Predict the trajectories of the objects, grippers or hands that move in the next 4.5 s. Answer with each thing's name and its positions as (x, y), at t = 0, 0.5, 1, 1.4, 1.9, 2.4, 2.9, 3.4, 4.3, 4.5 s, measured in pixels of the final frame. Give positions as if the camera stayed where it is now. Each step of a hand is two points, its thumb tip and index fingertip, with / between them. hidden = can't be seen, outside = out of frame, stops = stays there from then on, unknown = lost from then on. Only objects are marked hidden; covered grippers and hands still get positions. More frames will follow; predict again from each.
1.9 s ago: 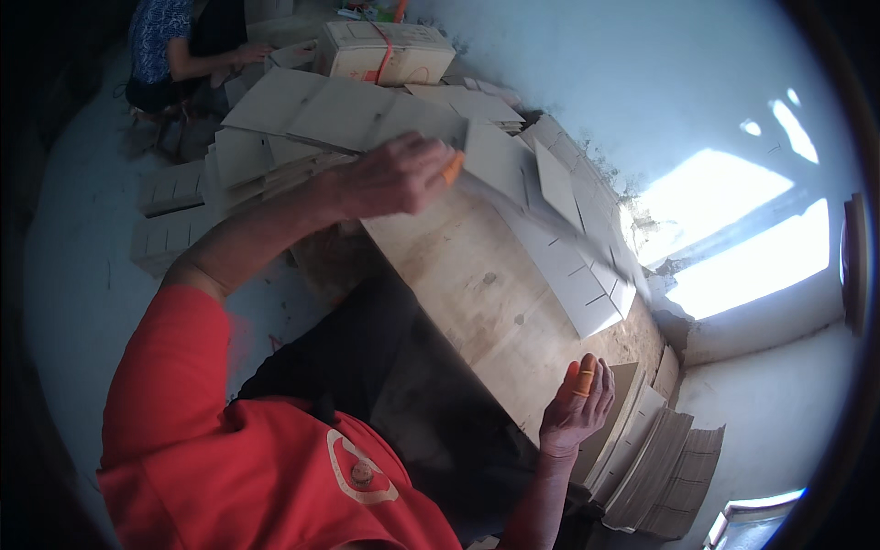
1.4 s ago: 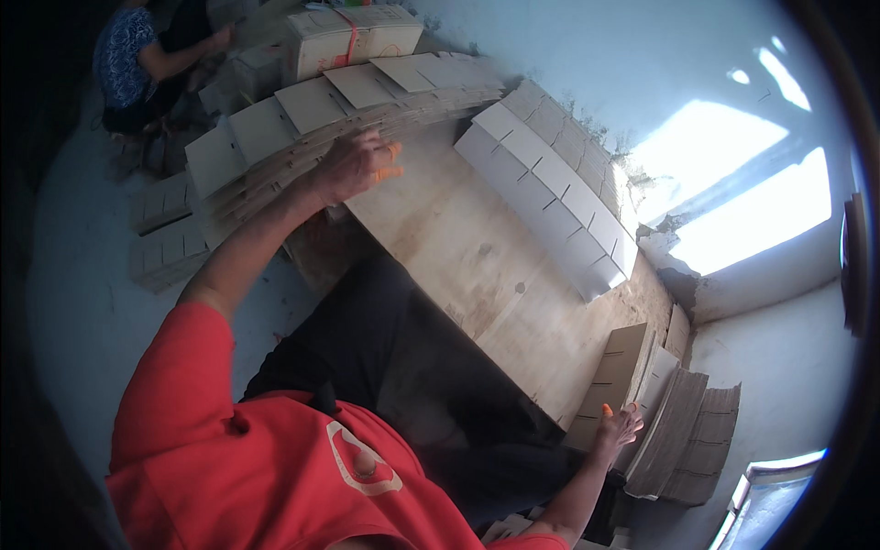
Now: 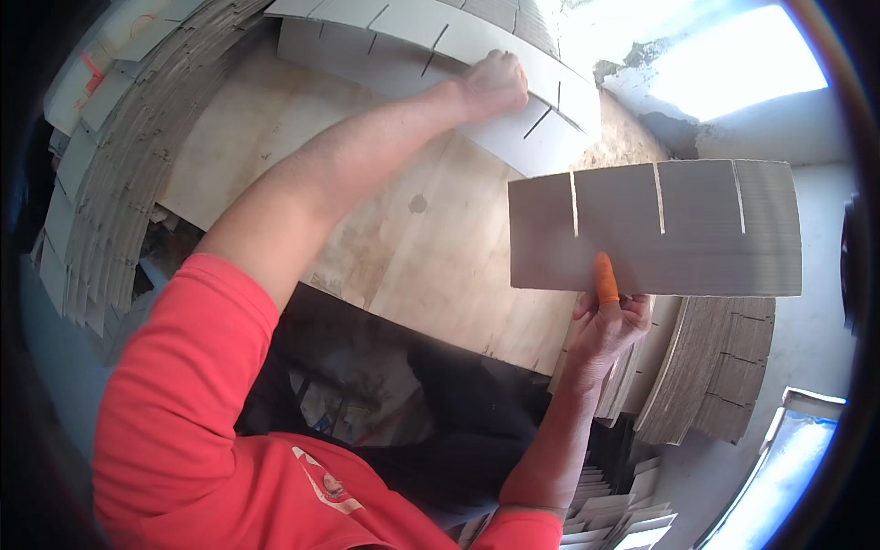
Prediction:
short slotted cardboard strip: (653, 230) (652, 235) (671, 238) (666, 228) (623, 207) (616, 203) (619, 204) (614, 195) (592, 217) (591, 216)
long slotted cardboard strip: (437, 39) (444, 32) (403, 113) (396, 141) (397, 226) (394, 209) (385, 226) (372, 240) (402, 246) (410, 245)
long slotted cardboard strip: hidden hidden (437, 38) (437, 38) (437, 38) (433, 39) (419, 69) (419, 91) (408, 200) (407, 199)
long slotted cardboard strip: hidden hidden hidden hidden hidden hidden (396, 20) (396, 20) (432, 45) (436, 42)
left hand: (495, 85)/(509, 72) (526, 75)/(532, 67) (507, 145)/(538, 135) (492, 183)/(527, 173) (531, 187)/(541, 146) (519, 75)/(505, 75) (522, 109)/(549, 98) (523, 144)/(546, 135) (507, 102)/(523, 77) (511, 83)/(528, 74)
right hand: (607, 260)/(615, 256) (631, 258)/(609, 263) (618, 255)/(603, 270) (609, 250)/(597, 262) (582, 237)/(570, 250) (570, 233)/(559, 242) (568, 233)/(558, 246) (558, 231)/(550, 241) (617, 251)/(613, 247) (619, 253)/(613, 248)

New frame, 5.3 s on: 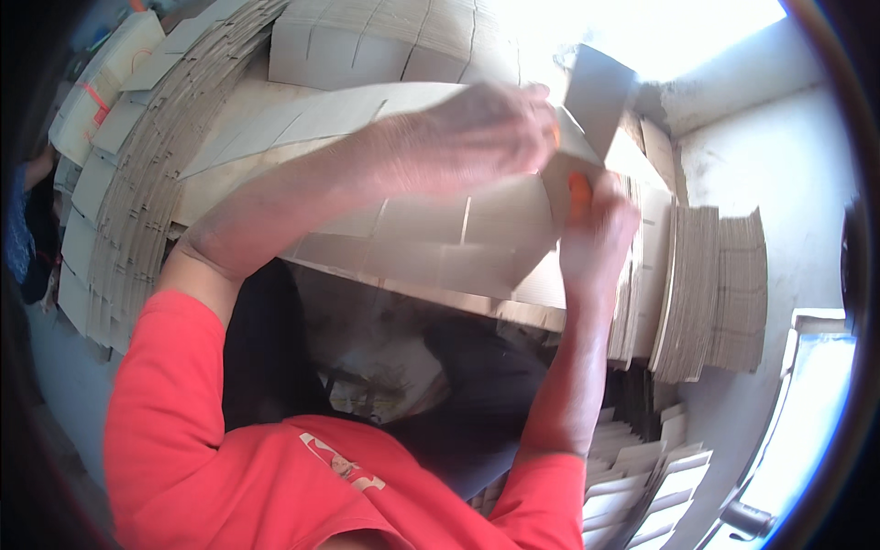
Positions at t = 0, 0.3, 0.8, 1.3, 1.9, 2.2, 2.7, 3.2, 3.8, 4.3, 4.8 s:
short slotted cardboard strip: (575, 158) (554, 194) (516, 254) stops
long slotted cardboard strip: (399, 264) (253, 296) (253, 296) (253, 296) (375, 270) (364, 266) (368, 263) (374, 251) stops
long slotted cardboard strip: (413, 220) (360, 197) (360, 197) (360, 197) (360, 197) (360, 197) (360, 197) (360, 197) (340, 200) (355, 189) (355, 189)
long slotted cardboard strip: (378, 107) (302, 227) (302, 227) (302, 227) (302, 227) (302, 227) (302, 227) (302, 227) (302, 227) (314, 143) (337, 134)
short slotted cardboard strip: hidden hidden (594, 250) (608, 225) (664, 220) (551, 207) (524, 205) (520, 206) (479, 214) (449, 197) (442, 204)
left hand: (520, 144)/(537, 130) (541, 336)/(580, 293) unknown
right hand: (579, 179)/(578, 184) (514, 166)/(511, 160) (616, 281)/(640, 270) (613, 285)/(627, 287) (672, 270)/(691, 252) (590, 275)/(612, 239) (569, 268)/(587, 233) (557, 269)/(577, 235) (522, 268)/(530, 240) (488, 231)/(499, 198) (468, 218)/(469, 216)

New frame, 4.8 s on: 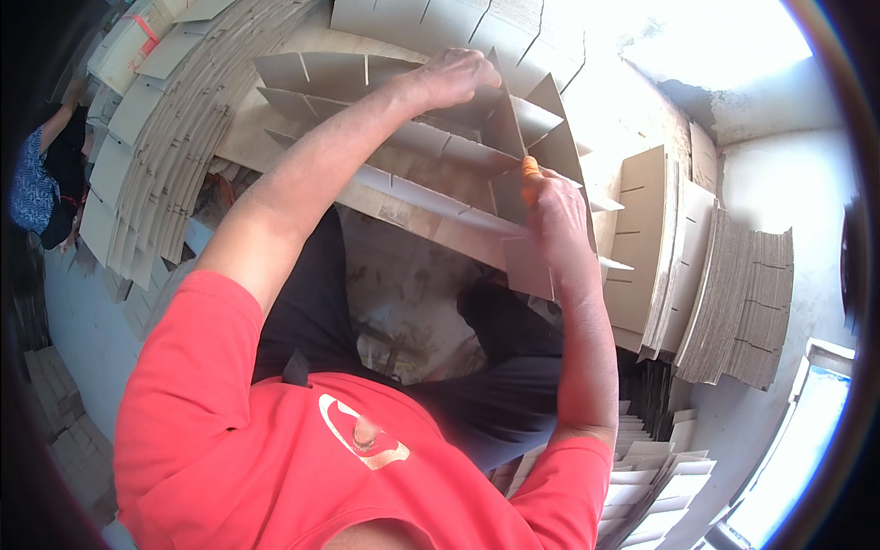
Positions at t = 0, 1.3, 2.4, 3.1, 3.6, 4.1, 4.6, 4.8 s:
long slotted cardboard strip: (426, 199) (434, 183) (436, 184) (446, 190) (442, 197) (445, 194) (430, 188) (420, 185)
short slotted cardboard strip: (512, 162) (533, 179) stops
short slotted cardboard strip: (639, 234) (617, 150) (469, 129) (475, 169) (468, 163) stops
short slotted cardboard strip: hidden hidden (634, 255) (634, 255) (648, 238) (679, 232) (525, 112) (429, 118)
left hand: (467, 79)/(493, 83) (417, 191)/(428, 158) (424, 178)/(422, 181) (435, 196)/(443, 186) (418, 206)/(429, 173) (402, 196)/(409, 158) (379, 180)/(384, 174) (381, 178)/(383, 175)
right hand: (532, 182)/(531, 181) (634, 244)/(671, 211) (512, 202)/(517, 154) (507, 226)/(522, 187) (643, 281)/(660, 283) (689, 270)/(682, 283) (593, 168)/(603, 157) (499, 152)/(510, 142)

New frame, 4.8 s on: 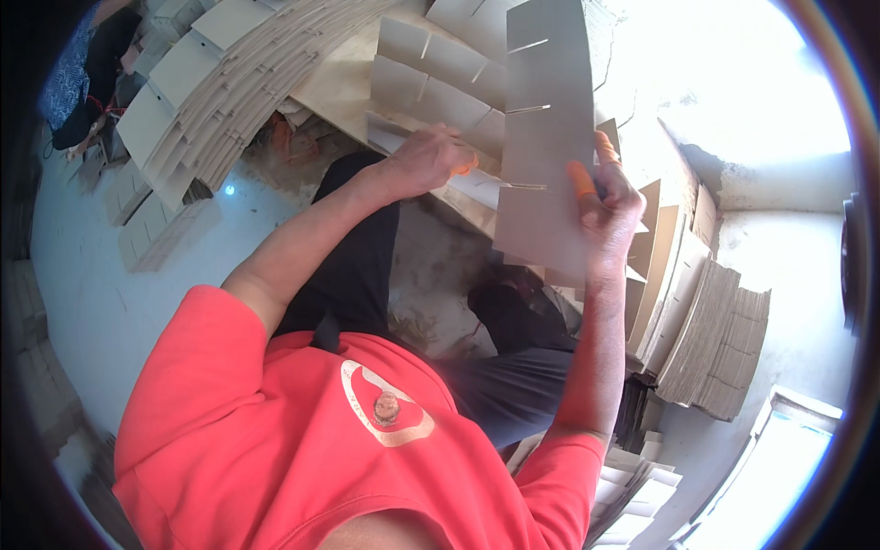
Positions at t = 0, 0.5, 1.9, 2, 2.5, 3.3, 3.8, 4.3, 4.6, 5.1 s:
long slotted cardboard strip: (478, 181) (471, 182) (505, 193) (510, 196) (511, 195) (427, 154) (455, 153) (466, 163) (489, 169) hidden
long slotted cardboard strip: (474, 118) (474, 118) (474, 118) (474, 118) (474, 118) (474, 118) (474, 118) (474, 118) (512, 126) hidden
long slotted cardboard strip: (477, 71) (477, 71) (477, 71) (477, 71) (477, 71) (477, 71) (477, 71) (477, 71) (518, 84) hidden
short slotted cardboard strip: (547, 131) (530, 121) (485, 142) (485, 142) (485, 142) (485, 142) (485, 142) (485, 142) (496, 137) hidden
short slotted cardboard strip: hidden hidden (653, 273) (653, 273) (687, 259) (466, 80) (440, 81) (427, 111) (446, 95) hidden
left hand: (461, 165)/(464, 163) (458, 164)/(462, 164) (467, 167)/(471, 160) (466, 167)/(470, 159) (464, 164)/(473, 151) (410, 132)/(420, 123) (411, 134)/(419, 130) (425, 143)/(439, 110) (448, 142)/(482, 89) (471, 115)/(488, 104)
right hand: (580, 171)/(588, 167) (567, 148)/(578, 157) (643, 234)/(654, 222) (658, 286)/(672, 274) (659, 299)/(676, 292) (493, 136)/(523, 85) (466, 131)/(477, 87) (473, 123)/(487, 113) (570, 141)/(614, 135) (542, 192)/(541, 158)

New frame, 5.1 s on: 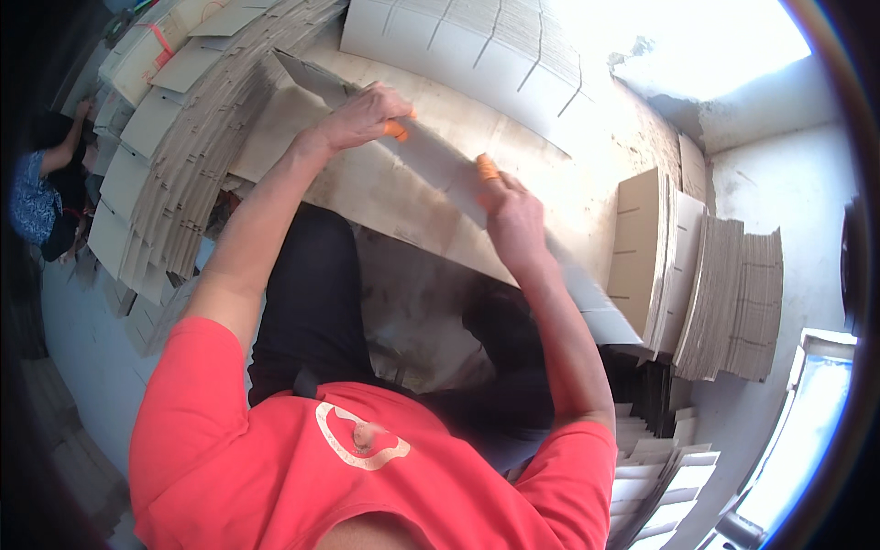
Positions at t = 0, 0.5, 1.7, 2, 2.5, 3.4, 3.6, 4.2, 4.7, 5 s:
flattened cardboard divider: (447, 168) (408, 65) (192, 65) stops
short slotted cardboard strip: (635, 250) (635, 250) (712, 206) (635, 147) (637, 146) (650, 140) (650, 138) (629, 139) (628, 138) (634, 132)
long slotted cardboard strip: hidden hidden hidden hidden hidden (471, 83) (466, 109) (460, 139) (481, 181) (482, 186)
left hand: (401, 139)/(415, 123) (365, 88)/(391, 51) (331, 75)/(325, 63) (508, 97)/(519, 61) (531, 70)/(536, 66) (529, 110)/(528, 109) (540, 134)/(537, 135) (556, 173)/(554, 170) (550, 104)/(558, 75) (529, 72)/(537, 63)
right hand: (494, 201)/(482, 165) (625, 227)/(650, 211) (693, 251)/(703, 253) (630, 187)/(643, 180) (630, 184)/(645, 178) (636, 179)/(648, 175) (637, 180)/(651, 174) (622, 184)/(640, 167) (619, 183)/(637, 173) (620, 182)/(646, 166)

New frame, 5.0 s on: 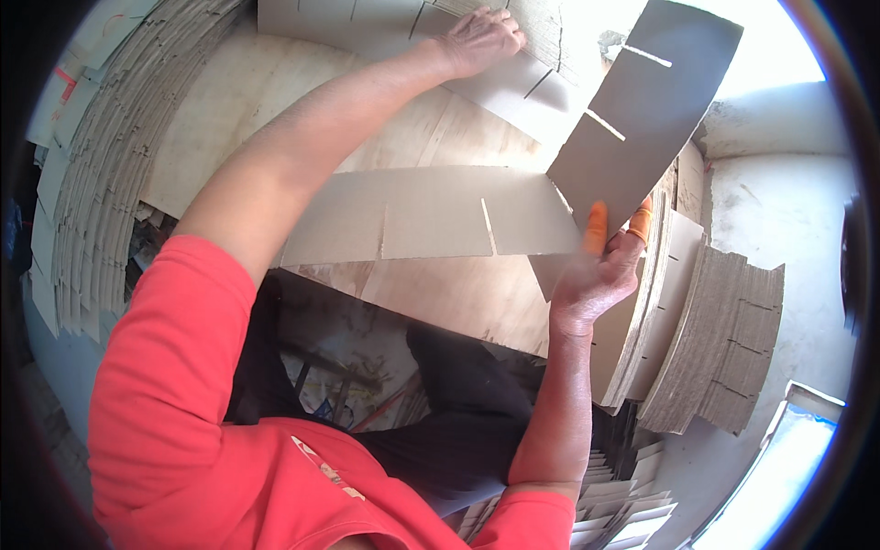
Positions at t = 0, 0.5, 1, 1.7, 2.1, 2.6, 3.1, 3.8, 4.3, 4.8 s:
short slotted cardboard strip: (630, 144) (622, 143) (616, 149) (602, 156) (582, 152) (582, 153) (563, 171) (598, 166) (594, 171) (604, 185)
long slotted cardboard strip: (406, 213) (401, 221) (403, 232) (402, 235) (398, 242) (394, 243) (389, 243) (406, 249) (401, 255) (405, 264)
long slotted cardboard strip: hidden (400, 56) (396, 78) (384, 108) (378, 114) (374, 114) (378, 138) (432, 177) (424, 183) (431, 194)
long slotted cardboard strip: hidden hidden hidden hidden hidden hidden hidden (415, 23) (399, 39) (399, 50)
left hand: (493, 49)/(505, 38) (498, 82)/(495, 81) (510, 100)/(507, 105) (507, 125)/(508, 129) (498, 131)/(503, 134) (498, 131)/(501, 135) (517, 177)/(519, 165) (500, 47)/(509, 37) (505, 65)/(497, 60) (513, 65)/(505, 65)
right hand: (601, 214)/(641, 197) (598, 218)/(647, 196) (596, 227)/(646, 194) (590, 227)/(628, 191) (586, 228)/(622, 188) (579, 226)/(612, 186) (564, 229)/(590, 187) (573, 238)/(608, 205) (576, 247)/(614, 211) (581, 266)/(620, 230)

